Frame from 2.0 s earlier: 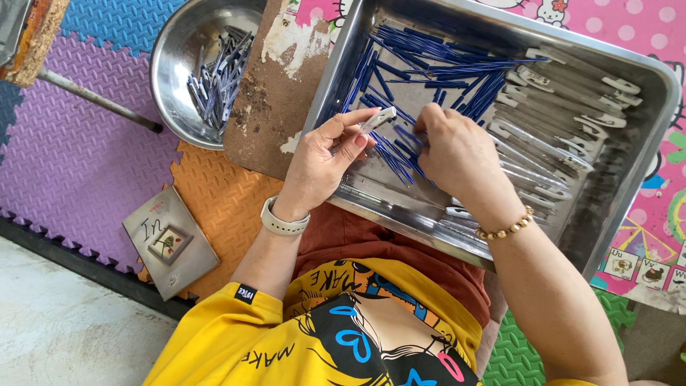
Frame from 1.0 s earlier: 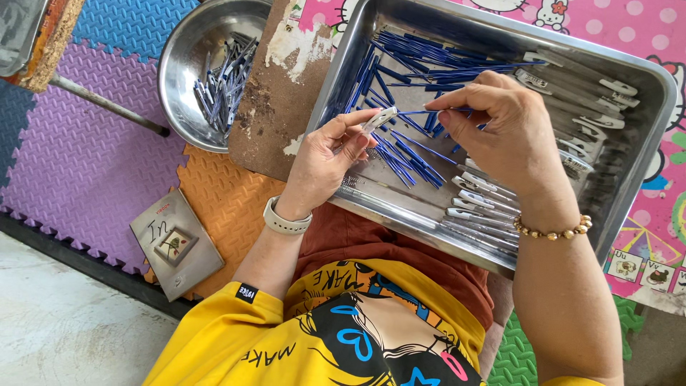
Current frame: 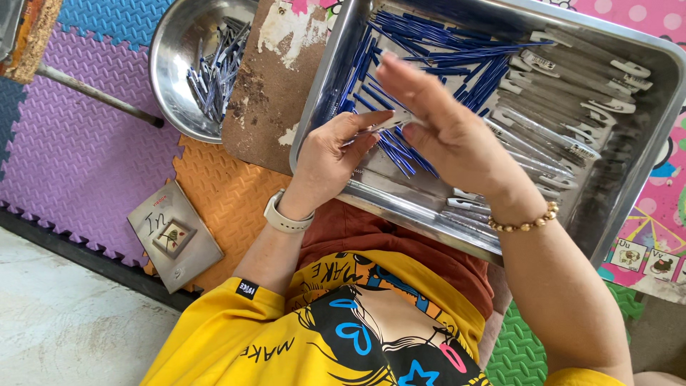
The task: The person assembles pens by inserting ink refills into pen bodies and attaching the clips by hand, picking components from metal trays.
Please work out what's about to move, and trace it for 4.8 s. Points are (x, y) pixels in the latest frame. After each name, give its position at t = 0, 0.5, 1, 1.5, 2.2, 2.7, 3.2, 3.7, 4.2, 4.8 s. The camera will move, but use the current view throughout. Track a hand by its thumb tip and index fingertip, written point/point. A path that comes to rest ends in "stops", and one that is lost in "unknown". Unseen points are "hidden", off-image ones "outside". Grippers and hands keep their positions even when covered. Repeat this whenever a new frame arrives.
clear pen barrel with white clip: (384, 123) (366, 114) (373, 115) (377, 122) (380, 120) (380, 122) (384, 123) (375, 112) (216, 53) (221, 48)
dark blue pen plunger: hidden hidden (417, 103) (427, 90) (402, 105) (399, 103) (404, 104) (395, 90) (211, 20) hidden
left hand: (376, 136)/(389, 112) (363, 130)/(371, 103) (368, 133)/(377, 106) (372, 138)/(382, 111) (375, 134)/(383, 110) (376, 138)/(383, 110) (371, 134)/(385, 122) (362, 134)/(375, 117) (224, 79)/(214, 55) (325, 110)/(325, 79)
right hand: (411, 128)/(386, 64) (406, 151)/(402, 128) (415, 108)/(406, 75) (428, 88)/(440, 66) (403, 105)/(406, 106) (399, 105)/(400, 105) (402, 103)/(402, 101) (450, 89)/(451, 81) (512, 121)/(517, 119) (452, 77)/(476, 73)

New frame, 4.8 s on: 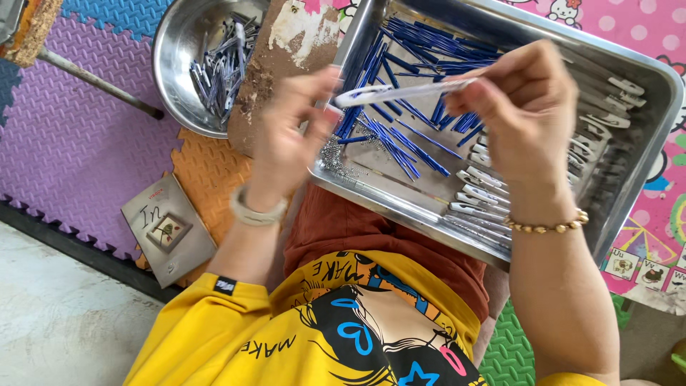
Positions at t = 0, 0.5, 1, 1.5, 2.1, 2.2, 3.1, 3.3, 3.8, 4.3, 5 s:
clear pen barrel with white clip: (402, 92) (349, 107) (351, 98) (362, 104) (379, 116) (383, 118) stops
left hand: (338, 108)/(340, 78) (359, 120)/(362, 101) (356, 113)/(359, 96) (366, 118)/(366, 101) (378, 131)/(384, 108) (381, 131)/(386, 109) (386, 137)/(393, 114) (383, 136)/(390, 109) (387, 136)/(395, 116) (388, 133)/(394, 115) (386, 138)/(393, 115)
right hand: (468, 82)/(491, 79) (438, 133)/(438, 125) (378, 145)/(382, 132) (409, 128)/(411, 119) (426, 110)/(430, 105) (433, 104)/(438, 103) (423, 109)/(420, 100) (437, 113)/(438, 111) (423, 163)/(430, 157) (433, 146)/(439, 130) (437, 139)/(433, 109)

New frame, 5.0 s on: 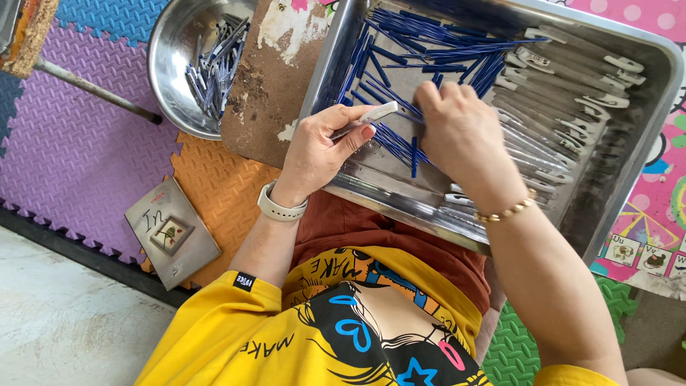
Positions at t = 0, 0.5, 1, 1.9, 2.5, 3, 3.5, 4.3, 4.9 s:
dark blue pen plunger: (414, 157) (414, 157) (414, 157) (414, 157) (414, 157) (414, 157) (412, 130) (409, 89) (406, 93)
bunch of blue ink refills: (466, 49) (466, 49) (431, 79) (438, 93) (438, 93) (438, 93) (438, 93) hidden hidden
right hand: (429, 131)/(424, 101) (469, 80)/(460, 70) (433, 73)/(420, 66) (468, 102)/(453, 104) (459, 79)/(470, 48) (397, 120)/(396, 48) (407, 154)/(410, 132) (427, 80)/(439, 71) (416, 89)/(430, 82)

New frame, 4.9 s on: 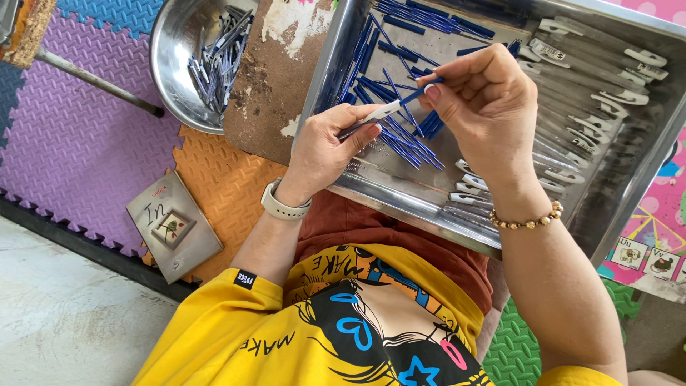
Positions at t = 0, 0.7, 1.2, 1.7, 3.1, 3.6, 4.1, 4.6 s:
clear pen barrel with white clip: (374, 116) (378, 116) (381, 116) (369, 99) hidden hidden hidden hidden
clear pen barrel with white clip: hidden hidden hidden hidden (351, 90) (354, 94) (363, 98) (373, 111)
dark blue pen plunger: (421, 91) (405, 104) (408, 103) (388, 76) hidden hidden hidden hidden
left hand: (379, 130)/(386, 106) (381, 132)/(388, 111) (370, 126)/(388, 112) (362, 120)/(372, 94) (349, 110)/(354, 81) (350, 110)/(359, 82) (354, 111)/(369, 89) (365, 124)/(379, 98)
right hand: (425, 86)/(440, 79) (403, 106)/(405, 101) (408, 102)/(410, 101) (510, 102)/(521, 100) (415, 106)/(416, 102) (379, 157)/(384, 142) (404, 117)/(398, 96) (411, 89)/(416, 85)

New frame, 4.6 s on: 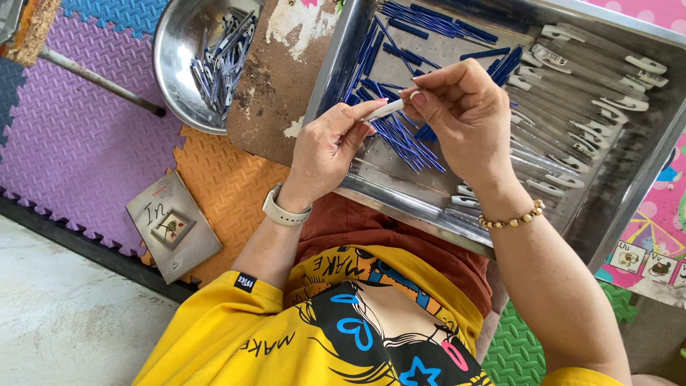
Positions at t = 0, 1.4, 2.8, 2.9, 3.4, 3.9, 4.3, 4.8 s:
clear pen barrel with white clip: (377, 113) (375, 109) (373, 106) (372, 103) (365, 97) (368, 101) (377, 111) (380, 111)
left hand: (369, 125)/(383, 100) (366, 123)/(378, 97) (368, 123)/(377, 95) (366, 121)/(374, 93) (358, 115)/(368, 90) (361, 120)/(372, 93) (368, 126)/(381, 101) (370, 126)/(382, 101)
right hand: (415, 92)/(420, 88) (440, 81)/(455, 67) (418, 94)/(394, 81) (412, 91)/(398, 69) (408, 107)/(397, 89) (436, 98)/(426, 95) (435, 99)/(421, 96) (429, 81)/(429, 76)

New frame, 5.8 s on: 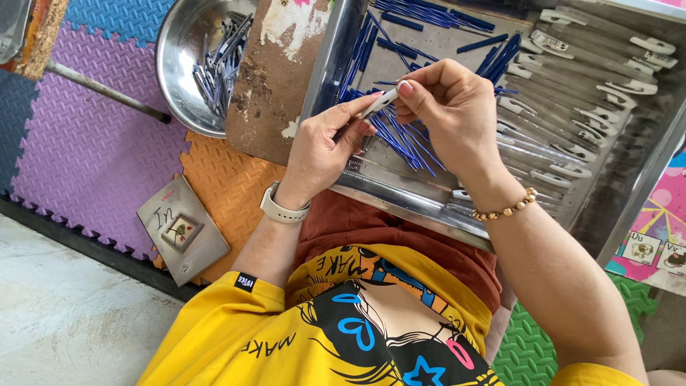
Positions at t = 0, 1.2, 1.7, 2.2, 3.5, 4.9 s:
left hand: (370, 125)/(378, 95) (366, 126)/(378, 99) (367, 131)/(379, 130) (371, 141)/(381, 110) (366, 132)/(380, 124) (188, 72)/(173, 47)
right hand: (399, 86)/(403, 89) (406, 78)/(409, 83) (397, 88)/(393, 88) (387, 107)/(397, 75) (387, 99)/(392, 92) (512, 113)/(523, 111)

